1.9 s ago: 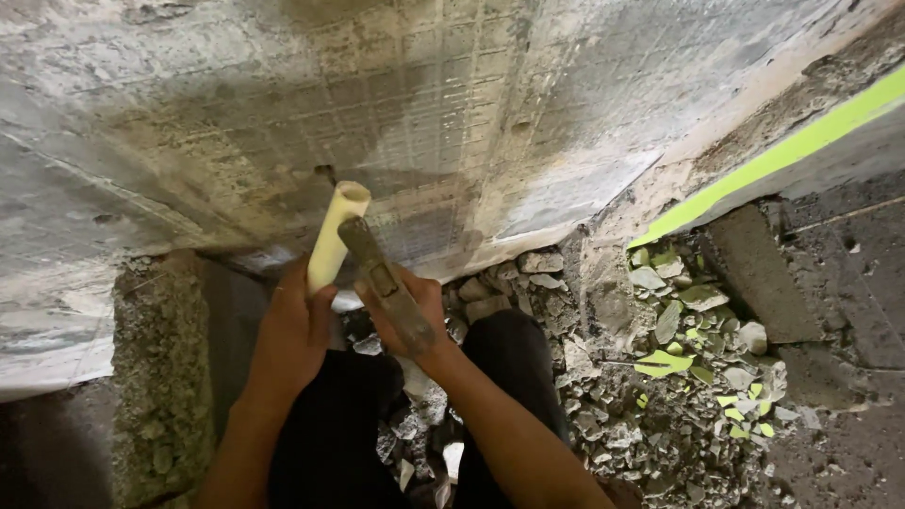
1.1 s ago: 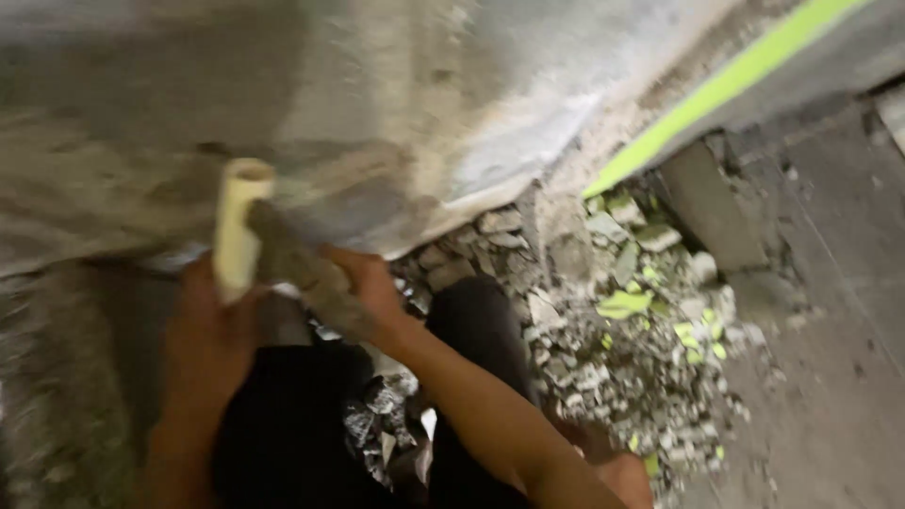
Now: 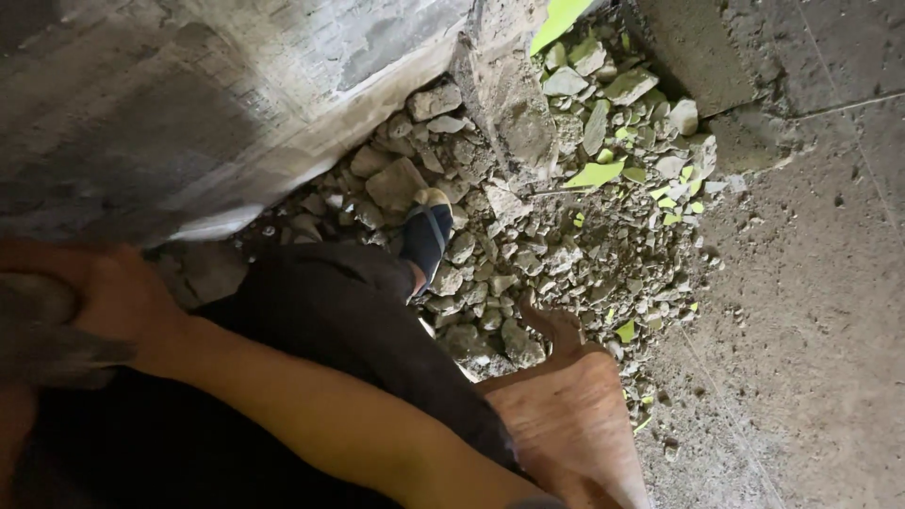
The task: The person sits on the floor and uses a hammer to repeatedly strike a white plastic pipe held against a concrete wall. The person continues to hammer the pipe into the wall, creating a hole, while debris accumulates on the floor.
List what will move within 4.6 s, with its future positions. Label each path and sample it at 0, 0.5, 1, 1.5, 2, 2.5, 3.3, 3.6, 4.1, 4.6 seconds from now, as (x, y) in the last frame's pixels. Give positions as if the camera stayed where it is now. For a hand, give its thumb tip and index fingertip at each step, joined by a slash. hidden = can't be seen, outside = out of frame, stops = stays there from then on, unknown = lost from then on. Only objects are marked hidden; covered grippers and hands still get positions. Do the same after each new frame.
claw hammer: (42, 332) outside outside (19, 290) (71, 276) (78, 267) (50, 258) (41, 259) (144, 271) (39, 270)
right hand: (78, 326)/(33, 258) (55, 331)/(4, 259) (45, 316)/(13, 259) (47, 308)/(23, 264) outside/(20, 279) outside/(2, 283) outside outside/(35, 290) (20, 281)/(59, 261) outside/(3, 285)

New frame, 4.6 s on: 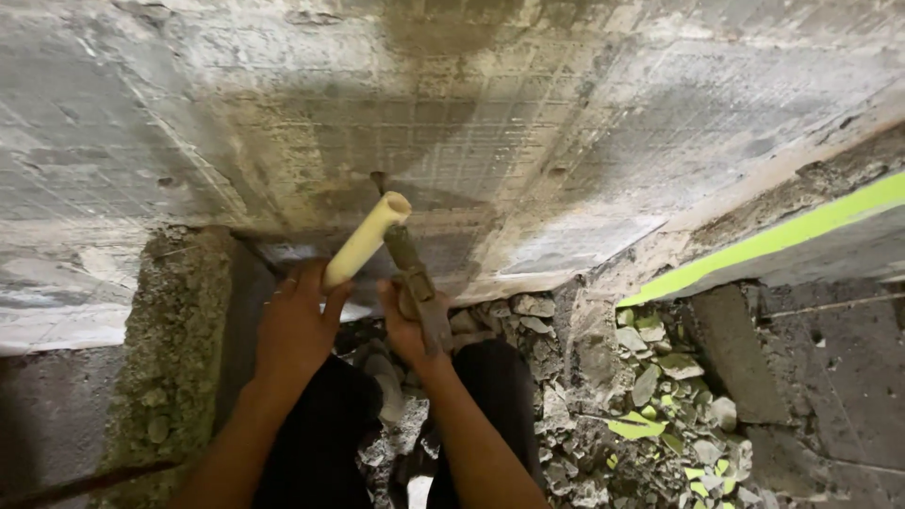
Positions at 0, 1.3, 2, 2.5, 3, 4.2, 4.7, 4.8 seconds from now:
claw hammer: (419, 290) (432, 309) (426, 312) (418, 287) (424, 311) (418, 288) (435, 319) (428, 316)
left hand: (351, 288)/(328, 267) (355, 317)/(338, 266) (359, 320)/(338, 277) (359, 326)/(339, 281) (360, 330)/(342, 282) (357, 340)/(346, 299) (365, 343)/(349, 296) (362, 347)/(347, 296)
right hand: (383, 285)/(394, 288) (388, 286)/(396, 270) (382, 282)/(392, 293) (381, 285)/(392, 288) (382, 290)/(387, 284) (381, 284)/(388, 289) (394, 287)/(400, 293) (390, 286)/(398, 263)

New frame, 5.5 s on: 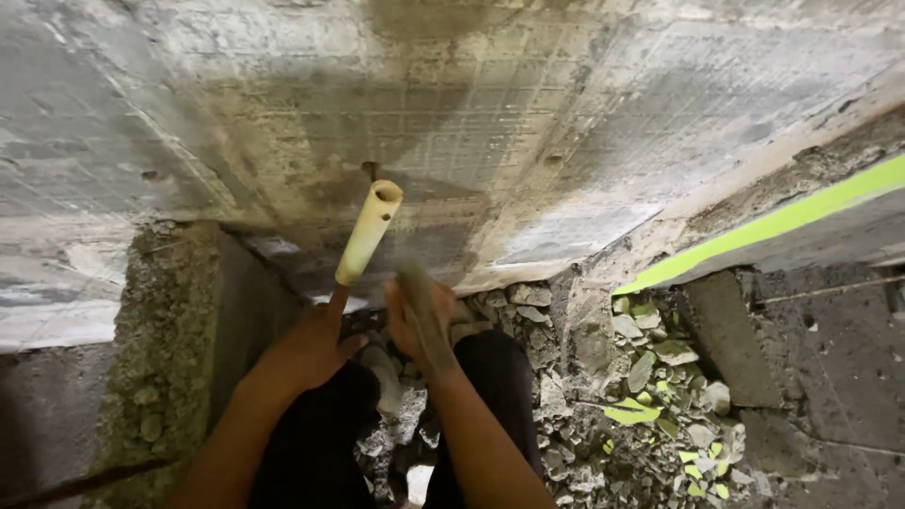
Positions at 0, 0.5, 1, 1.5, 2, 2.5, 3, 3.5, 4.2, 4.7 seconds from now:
claw hammer: (426, 320) (416, 304) (433, 328) (402, 286) (401, 306) (401, 282) (429, 260) (422, 244) (419, 243) (437, 238)
left hand: (357, 344)/(342, 287) (354, 345)/(341, 289) (355, 346)/(343, 295) (360, 339)/(335, 286) (361, 340)/(338, 282) (363, 340)/(338, 285) (355, 303)/(326, 262) (362, 299)/(337, 259) (339, 296)/(323, 296) (384, 263)/(361, 236)
right hand: (379, 280)/(396, 297) (379, 285)/(400, 241) (390, 295)/(387, 290) (359, 276)/(385, 306) (389, 273)/(382, 281) (368, 277)/(375, 285) (389, 261)/(396, 275) (374, 276)/(389, 287) (384, 265)/(396, 267) (394, 258)/(399, 263)

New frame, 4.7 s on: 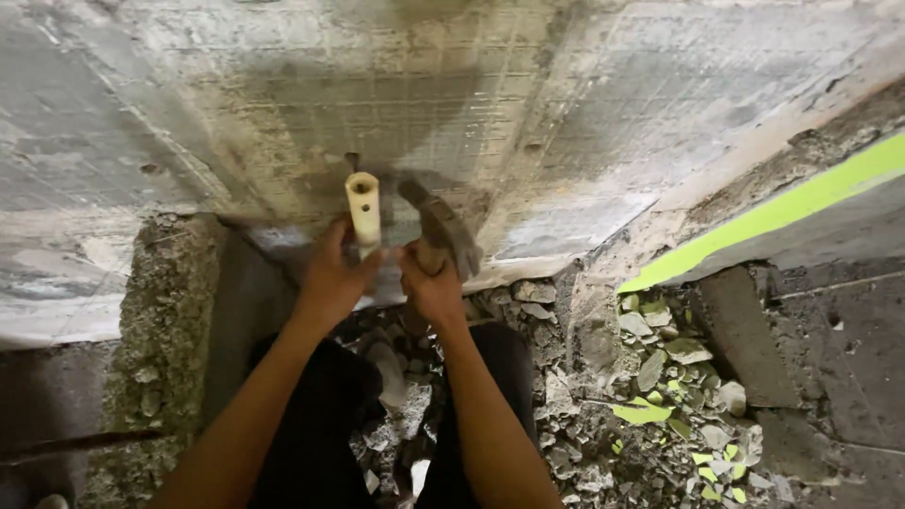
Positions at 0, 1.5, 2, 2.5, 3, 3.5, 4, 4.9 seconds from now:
claw hammer: (440, 233) (460, 246) (417, 286) (399, 283) (431, 286) (427, 271) (425, 298) (423, 272)
left hand: (388, 257)/(366, 232) (336, 263)/(332, 238) (346, 259)/(345, 232) (346, 262)/(343, 231) (350, 260)/(346, 231) (351, 258)/(341, 234) (355, 260)/(344, 236) (352, 261)/(338, 230)
right hand: (398, 253)/(403, 258) (418, 253)/(423, 261) (387, 268)/(396, 253) (375, 280)/(389, 283) (390, 270)/(410, 289) (389, 269)/(403, 274) (383, 271)/(400, 291) (395, 269)/(402, 263)

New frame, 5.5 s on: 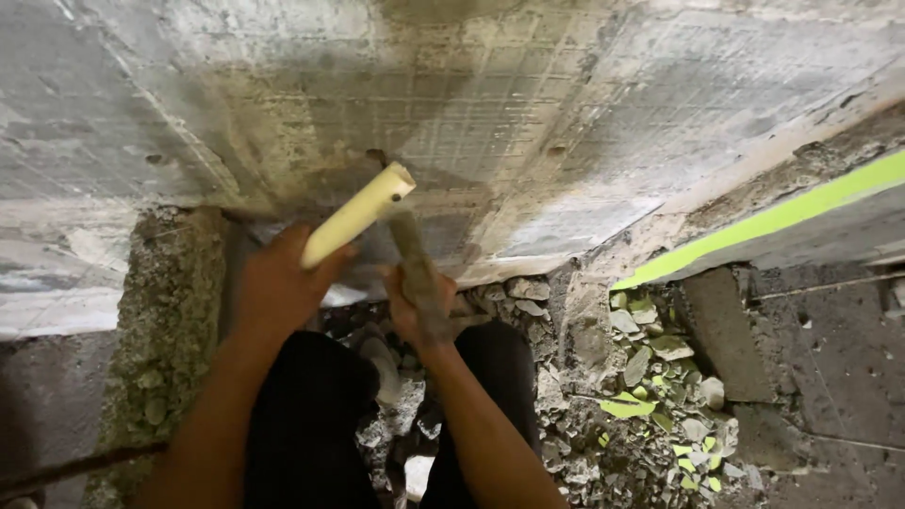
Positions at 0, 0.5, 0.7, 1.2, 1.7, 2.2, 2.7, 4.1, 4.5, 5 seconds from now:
claw hammer: (419, 277) (466, 273) (455, 278) (435, 282) (439, 282) (450, 296) (433, 265) (448, 288) (430, 272) (414, 286)
left hand: (353, 259)/(319, 250) (360, 261)/(319, 253) (350, 258)/(321, 234) (361, 254)/(328, 247) (361, 262)/(323, 252) (360, 268)/(332, 254) (356, 267)/(329, 254) (329, 269)/(310, 255) (328, 268)/(309, 255) (319, 266)/(309, 251)
right hand: (390, 263)/(399, 276) (418, 260)/(422, 273) (406, 262)/(417, 270) (390, 262)/(404, 280) (399, 265)/(409, 272) (393, 263)/(413, 255) (395, 261)/(408, 263) (397, 261)/(412, 270) (391, 262)/(411, 287) (394, 263)/(408, 298)

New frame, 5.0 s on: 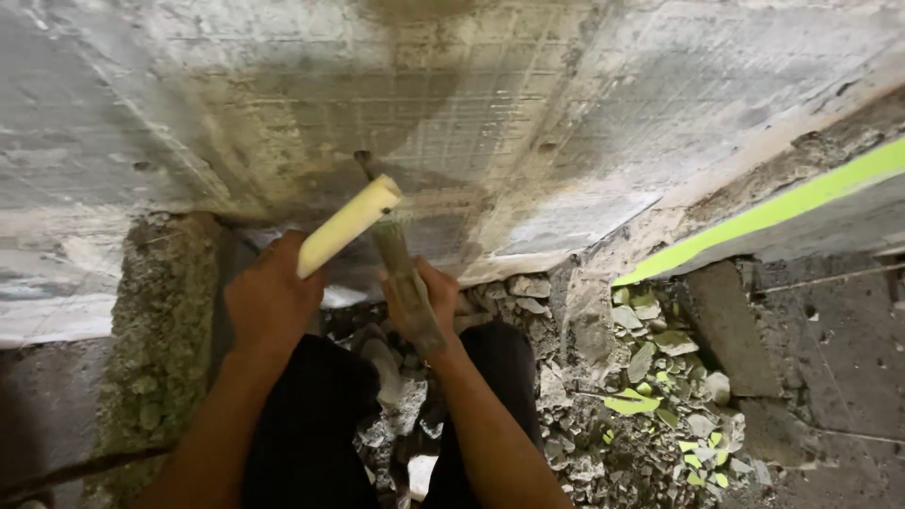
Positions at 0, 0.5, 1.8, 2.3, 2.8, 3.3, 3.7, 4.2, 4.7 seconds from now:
cream-white plastic pipe: (348, 226) (363, 236) (330, 222) (339, 225) (346, 222) (338, 219) (347, 233) (349, 227) (348, 221)
claw hammer: (409, 287) (426, 319) (397, 309) (429, 312) (425, 300) (415, 288) (417, 309) (393, 302) (424, 264)
left hand: (313, 268)/(302, 253) (314, 272)/(308, 255) (310, 268)/(303, 252) (315, 260)/(308, 247) (320, 265)/(313, 245) (325, 264)/(310, 251) (328, 269)/(312, 251) (347, 267)/(333, 248) (343, 265)/(324, 250)
right hand: (387, 264)/(403, 299) (392, 269)/(413, 293) (378, 289)/(379, 282) (390, 285)/(394, 270) (385, 270)/(413, 299) (369, 271)/(387, 287) (379, 282)/(395, 271) (372, 282)/(388, 296) (379, 272)/(388, 268)

